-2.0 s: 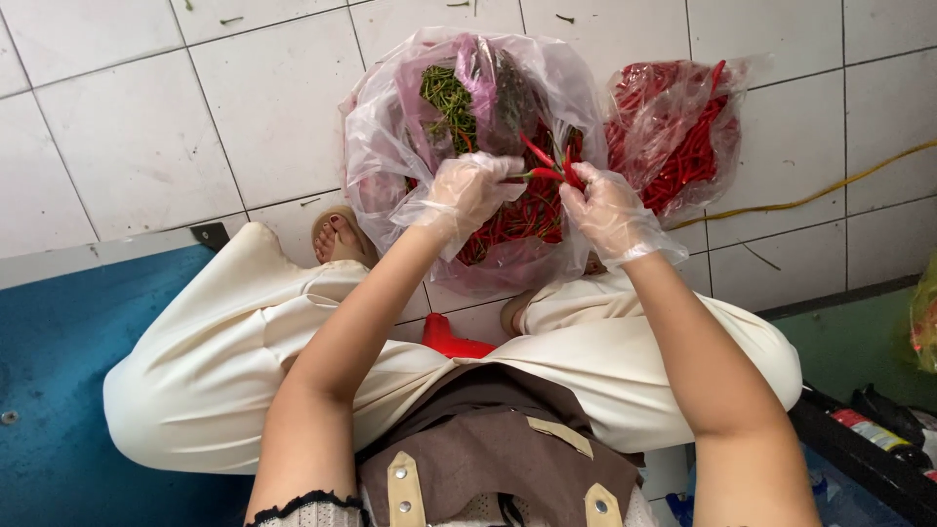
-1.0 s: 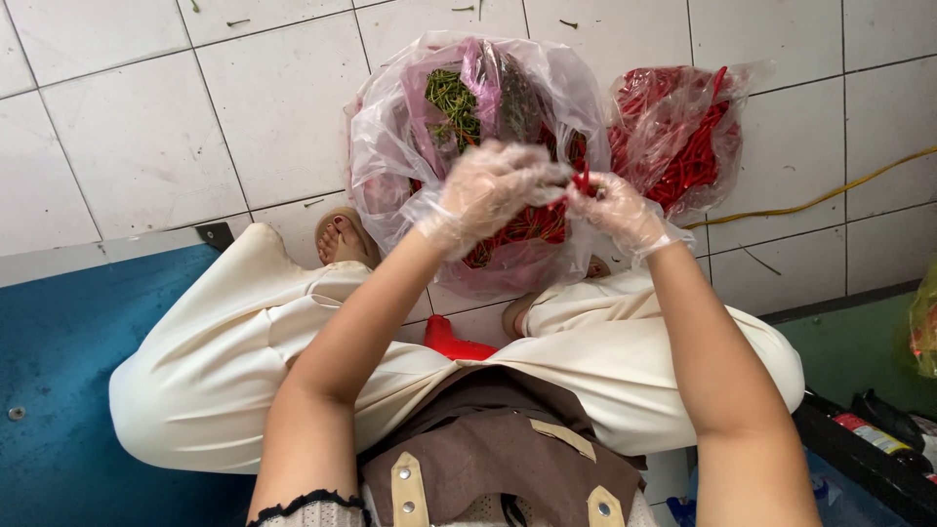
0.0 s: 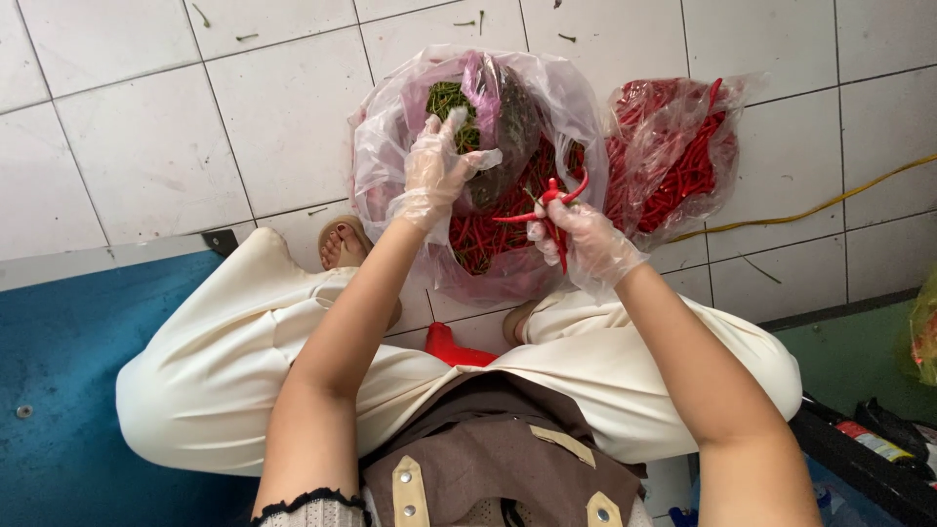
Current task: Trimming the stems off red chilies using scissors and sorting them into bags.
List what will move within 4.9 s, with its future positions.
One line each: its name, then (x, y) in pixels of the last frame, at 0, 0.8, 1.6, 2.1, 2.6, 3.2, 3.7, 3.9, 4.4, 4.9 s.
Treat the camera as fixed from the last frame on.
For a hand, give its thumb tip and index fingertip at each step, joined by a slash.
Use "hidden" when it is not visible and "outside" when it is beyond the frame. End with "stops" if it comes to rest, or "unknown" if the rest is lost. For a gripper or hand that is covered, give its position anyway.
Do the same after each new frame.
bunch of red chilies: (553, 209) (568, 191) (541, 205) (542, 207) (545, 201) (552, 194) (572, 183) (586, 192) (559, 195) (561, 198)
left hand: (487, 157)/(468, 113) (536, 217)/(539, 202) (544, 187)/(538, 194) (530, 206)/(534, 199) (546, 213)/(549, 200) (559, 219)/(557, 207) (492, 184)/(493, 175) (521, 172)/(520, 162) (504, 134)/(509, 155) (554, 222)/(545, 205)
right hand: (552, 194)/(541, 209) (562, 188)/(553, 194) (541, 218)/(537, 222) (539, 212)/(540, 218) (536, 222)/(532, 219) (570, 177)/(568, 181) (583, 173)/(572, 179) (604, 170)/(588, 178) (574, 188)/(570, 182) (572, 183)/(559, 177)

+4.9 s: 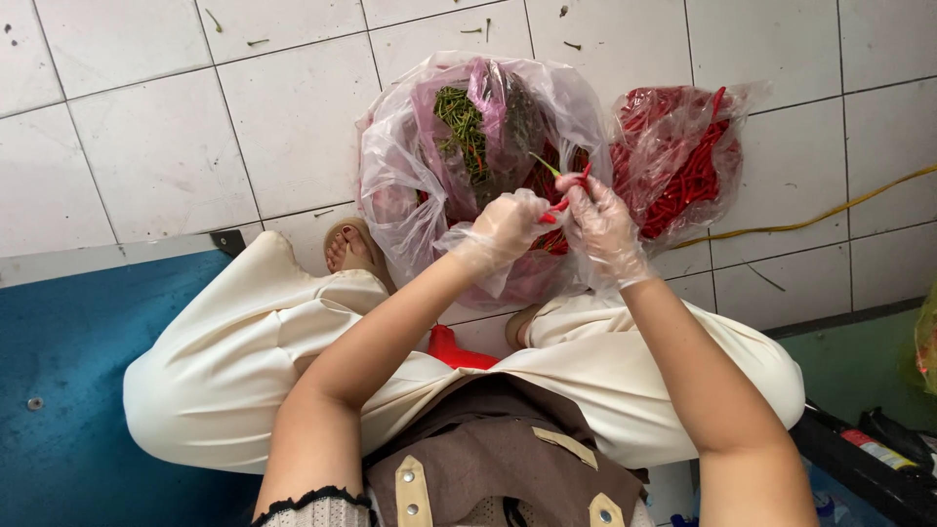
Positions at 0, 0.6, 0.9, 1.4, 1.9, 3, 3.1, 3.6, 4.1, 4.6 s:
bunch of red chilies: (562, 203) (561, 200) (549, 204) (549, 205) (532, 195) (520, 231) (542, 238) (547, 224) (542, 222) (491, 163)
left hand: (556, 227)/(547, 211) (488, 175)/(497, 138) (563, 213)/(559, 198) (534, 183)/(531, 184) (521, 183)/(520, 180) (522, 233)/(520, 236) (537, 240)/(535, 240) (568, 230)/(562, 232) (564, 228)/(553, 235) (515, 181)/(514, 180)
right hand: (573, 188)/(561, 183) (556, 197)/(555, 204) (547, 206)/(542, 208) (562, 194)/(554, 204) (580, 188)/(574, 165) (546, 228)/(555, 243) (565, 218)/(570, 229) (568, 185)/(560, 193) (576, 192)/(567, 192) (513, 183)/(508, 182)

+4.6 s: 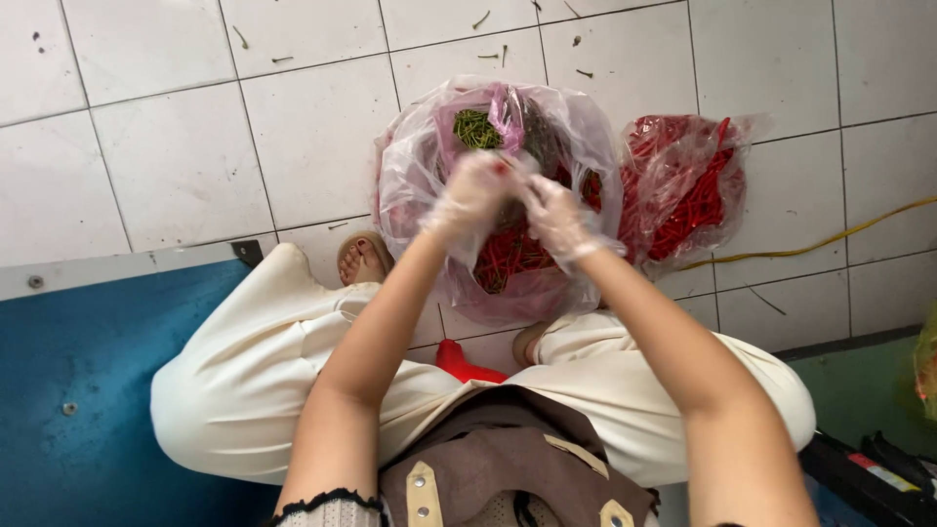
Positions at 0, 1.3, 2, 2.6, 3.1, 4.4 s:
bunch of red chilies: (501, 170) (688, 214) hidden hidden hidden hidden
clear bag of red chilies: (684, 187) (731, 126) (677, 173) (671, 166) (690, 136) (657, 175)
large pinkish bag of chilies and stems: (498, 201) (498, 201) (517, 179) (517, 165) (513, 165) (461, 200)
left hand: (524, 188)/(524, 187) (638, 165)/(636, 157) (581, 202)/(573, 209) (603, 191)/(597, 198) (593, 173)/(595, 178) (569, 160)/(567, 131)
right hand: (521, 189)/(516, 189) (709, 186)/(682, 198) (623, 207)/(617, 211) (669, 158)/(674, 145) (728, 142)/(724, 136) (743, 246)/(740, 250)

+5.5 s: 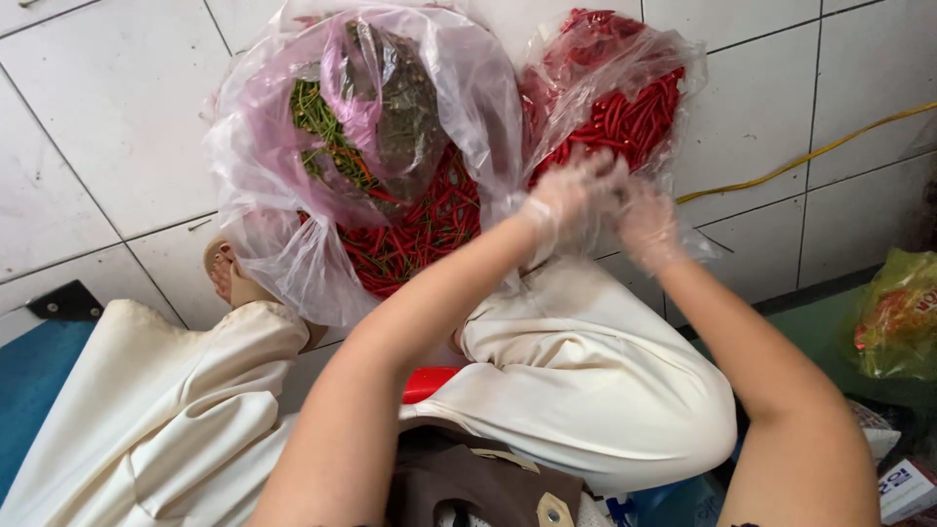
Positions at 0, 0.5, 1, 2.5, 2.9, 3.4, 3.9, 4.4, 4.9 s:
clear bag of red chilies: (608, 117) (653, 100) stops
large pinkish bag of chilies and stems: (369, 161) (383, 157) (423, 136) (401, 180) stops
bunch of red chilies: hidden hidden hidden (442, 222) (440, 220) (452, 230) (431, 266) (460, 245) (478, 210)
left hand: (601, 206)/(622, 164) (440, 218)/(429, 223) (379, 211)/(370, 191) (424, 230)/(411, 222) (417, 222)/(412, 222) (390, 235)/(389, 206) (420, 249)/(418, 263) (440, 237)/(439, 228) (432, 244)/(430, 248)
right hand: (615, 209)/(613, 189) (520, 189)/(497, 191) (461, 226)/(471, 218) (470, 222)/(460, 205) (442, 229)/(447, 224) (437, 242)/(433, 235) (435, 269)/(429, 259) (432, 222)/(441, 239) (456, 187)/(452, 197)

